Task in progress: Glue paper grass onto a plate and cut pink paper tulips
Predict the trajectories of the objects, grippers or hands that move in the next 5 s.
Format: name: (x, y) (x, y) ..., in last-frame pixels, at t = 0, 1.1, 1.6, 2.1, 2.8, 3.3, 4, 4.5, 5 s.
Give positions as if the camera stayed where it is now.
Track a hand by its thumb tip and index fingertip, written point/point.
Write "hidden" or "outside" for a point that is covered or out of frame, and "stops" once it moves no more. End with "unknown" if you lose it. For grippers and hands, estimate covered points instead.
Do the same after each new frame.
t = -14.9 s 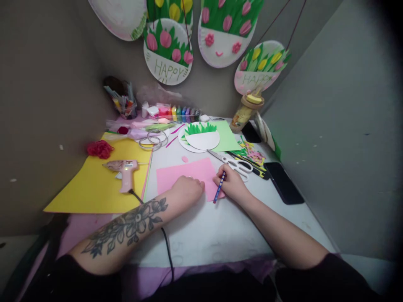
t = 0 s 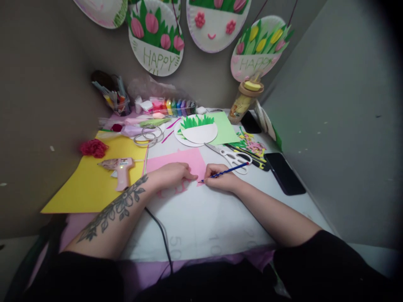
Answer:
blue pencil: (225, 172) (228, 170) (228, 169) (228, 170) (225, 172) (226, 172) (226, 171) (226, 169) (234, 171)
right hand: (205, 181)/(209, 181) (208, 176)/(212, 177) (208, 177)/(212, 177) (207, 177)/(211, 177) (206, 178)/(208, 178) (206, 177)/(210, 177) (208, 177)/(211, 177) (208, 177)/(213, 178) (215, 169)/(214, 168)

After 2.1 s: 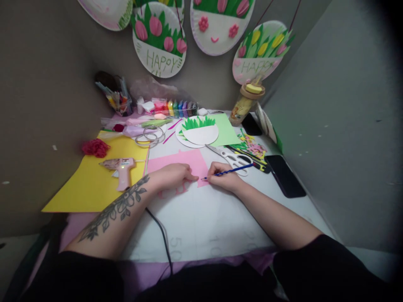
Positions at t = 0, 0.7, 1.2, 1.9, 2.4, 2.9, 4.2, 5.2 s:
pink paper sheet: (179, 169) (179, 169) (179, 169) (179, 169) (179, 169) (179, 169) (185, 162) (188, 155)
left hand: (196, 179)/(194, 182) (193, 180)/(197, 183) (191, 180)/(197, 182) (193, 180)/(196, 183) (193, 179)/(195, 183) (194, 179)/(195, 183) (164, 153)/(166, 156) unknown
right hand: (208, 178)/(212, 179) (207, 179)/(209, 179) (207, 178)/(211, 178) (209, 178)/(212, 178) (209, 179)/(214, 179) (216, 171)/(215, 169) (218, 169)/(219, 153) (218, 172)/(213, 167)

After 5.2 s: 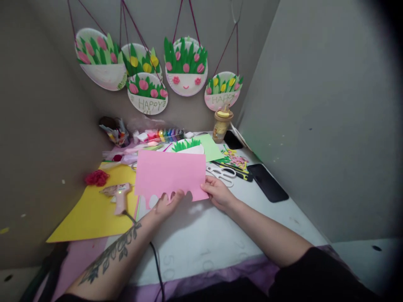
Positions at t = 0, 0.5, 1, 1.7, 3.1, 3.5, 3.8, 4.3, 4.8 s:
pink paper sheet: (171, 174) (158, 174) (135, 171) (109, 182) (131, 182) (143, 184) (154, 178) stops
white-handled scissors: (219, 174) (215, 172) (219, 171) (190, 203) (193, 195) (190, 199) stops
right hand: (199, 186)/(197, 183) (215, 176)/(212, 173) (220, 180)/(220, 178) (181, 219)/(179, 216) (190, 210)/(180, 211) (182, 214)/(180, 212) (181, 216)/(180, 214) stops

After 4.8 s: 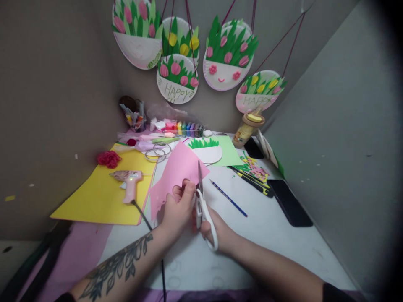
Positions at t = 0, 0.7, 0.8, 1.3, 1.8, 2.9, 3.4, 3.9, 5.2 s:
pink paper sheet: (177, 174) (177, 172) (177, 172) (176, 173) (175, 174) (182, 170) (183, 170) (186, 170) (196, 177)
white-handled scissors: (203, 203) (204, 203) (204, 202) (204, 205) (204, 205) (207, 205) (207, 205) (209, 206) (210, 209)
left hand: (191, 182)/(191, 196) (190, 183)/(188, 193) (189, 183)/(187, 193) (186, 182)/(183, 195) (186, 182)/(182, 197) (190, 184)/(183, 196) (192, 185)/(181, 195) (194, 188)/(178, 199) (193, 189)/(184, 195)
right hand: (206, 225)/(194, 217) (208, 225)/(197, 219) (208, 225)/(197, 219) (202, 225)/(201, 222) (204, 225)/(203, 223) (213, 230)/(204, 222) (209, 231)/(206, 223) (210, 231)/(205, 222) (212, 239)/(210, 226)

